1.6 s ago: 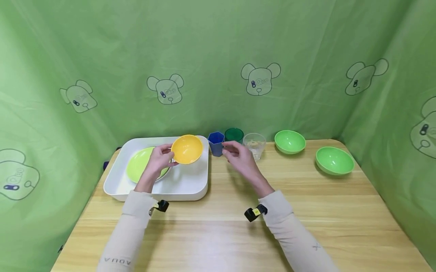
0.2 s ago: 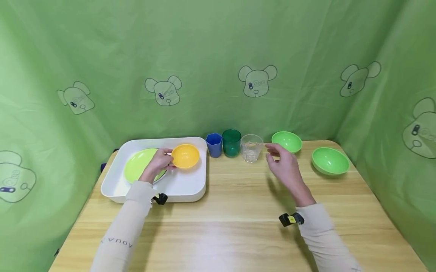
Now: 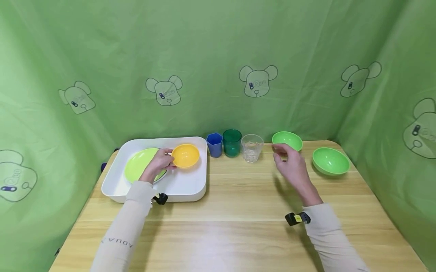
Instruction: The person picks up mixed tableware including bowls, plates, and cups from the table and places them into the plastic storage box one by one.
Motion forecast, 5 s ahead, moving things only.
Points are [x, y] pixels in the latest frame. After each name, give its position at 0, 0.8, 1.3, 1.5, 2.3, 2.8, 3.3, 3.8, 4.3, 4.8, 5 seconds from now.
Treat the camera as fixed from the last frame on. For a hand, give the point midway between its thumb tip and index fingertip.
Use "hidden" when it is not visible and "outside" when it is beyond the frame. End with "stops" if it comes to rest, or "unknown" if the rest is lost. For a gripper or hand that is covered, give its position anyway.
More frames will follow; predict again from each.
green plastic bowl: [331, 162] [331, 162] [331, 162] [331, 162] [331, 162] [331, 162] [331, 162] [326, 162] [321, 160] [317, 154] [316, 153]
left hand: [186, 155] [181, 152] [161, 152] [151, 153] [128, 162] [123, 169] [121, 172] stops
right hand: [284, 150] [318, 149] [329, 150] [335, 151] [351, 155] [354, 159] [357, 163] [358, 163] [355, 159] [350, 154] [349, 153]

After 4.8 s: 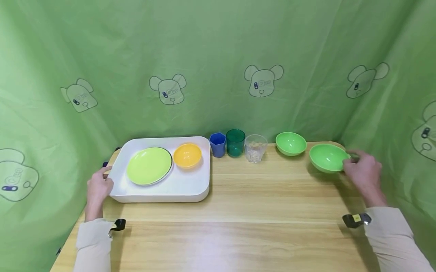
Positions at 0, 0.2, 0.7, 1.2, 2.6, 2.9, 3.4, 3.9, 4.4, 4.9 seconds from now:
green plastic bowl: [329, 158] [329, 157] [325, 155] [318, 155] [282, 150] [274, 150] [265, 150] [261, 151] [256, 152] [250, 152]
left hand: [122, 173] [122, 174] [122, 174] [122, 174] [122, 174] [121, 174] [122, 174] [122, 174] [131, 166] [147, 156]
right hand: [356, 156] [355, 155] [347, 149] [337, 147] [302, 142] [294, 141] [284, 142] [279, 143] [276, 145] [270, 144]

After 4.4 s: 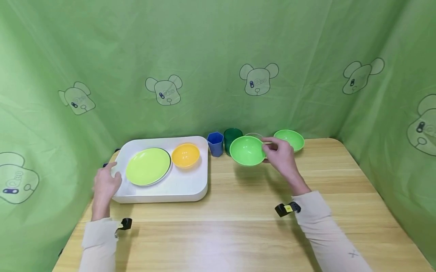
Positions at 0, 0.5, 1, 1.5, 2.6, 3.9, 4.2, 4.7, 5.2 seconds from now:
green plastic bowl: [248, 150] [242, 150] [232, 151] [225, 151] [213, 152] [195, 150] [190, 150] [184, 149] [183, 153]
left hand: [129, 166] [145, 157] [155, 154] [169, 150] [203, 149] [194, 149] [188, 149] [183, 149] [182, 151]
right hand: [272, 143] [266, 142] [256, 142] [249, 143] [237, 145] [233, 148] [240, 150] [260, 142] [276, 140]

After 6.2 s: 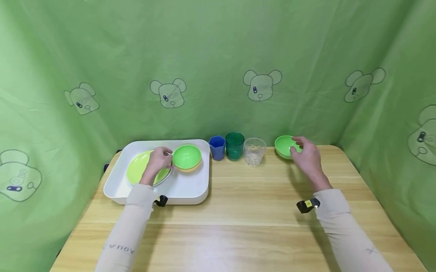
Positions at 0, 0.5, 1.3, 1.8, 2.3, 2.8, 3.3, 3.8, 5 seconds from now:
green plastic bowl: [287, 147] [287, 147] [287, 147] [291, 148] [291, 147] [292, 149] [294, 148] [298, 145] [288, 143]
left hand: [182, 154] [159, 154] [129, 164] [124, 170] [123, 176] stops
right hand: [302, 142] [306, 139] [311, 143] [312, 145] [312, 148] [314, 150] [315, 148] [317, 144] [308, 138]

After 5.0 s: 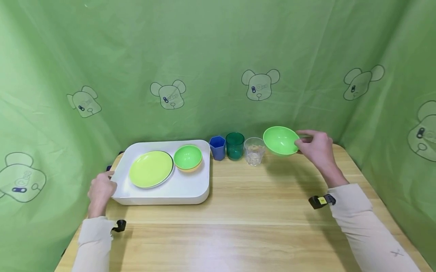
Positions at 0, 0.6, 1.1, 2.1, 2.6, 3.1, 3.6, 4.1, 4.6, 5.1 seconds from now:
green plastic bowl: [281, 141] [271, 147] [263, 152] [248, 159] [241, 161] [236, 161] [233, 161] [230, 161] [228, 164] [225, 168]
left hand: [125, 178] [125, 178] [124, 178] [132, 167] [157, 157] [179, 155] [189, 154] [209, 156] [223, 159] [222, 161]
right hand: [307, 137] [298, 142] [289, 146] [273, 152] [266, 152] [262, 152] [258, 152] [255, 153] [254, 157] [250, 161]

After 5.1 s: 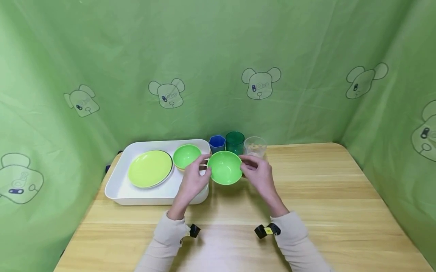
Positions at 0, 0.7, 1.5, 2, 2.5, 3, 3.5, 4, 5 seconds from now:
green plastic bowl: [225, 168] [204, 161] [188, 155] stops
left hand: [222, 161] [201, 156] [187, 151] [186, 152] [185, 153] [180, 153] [160, 158] [142, 161] [128, 168]
right hand: [250, 161] [241, 162] [255, 159] [262, 156] [267, 150] [270, 144] [269, 142] stops

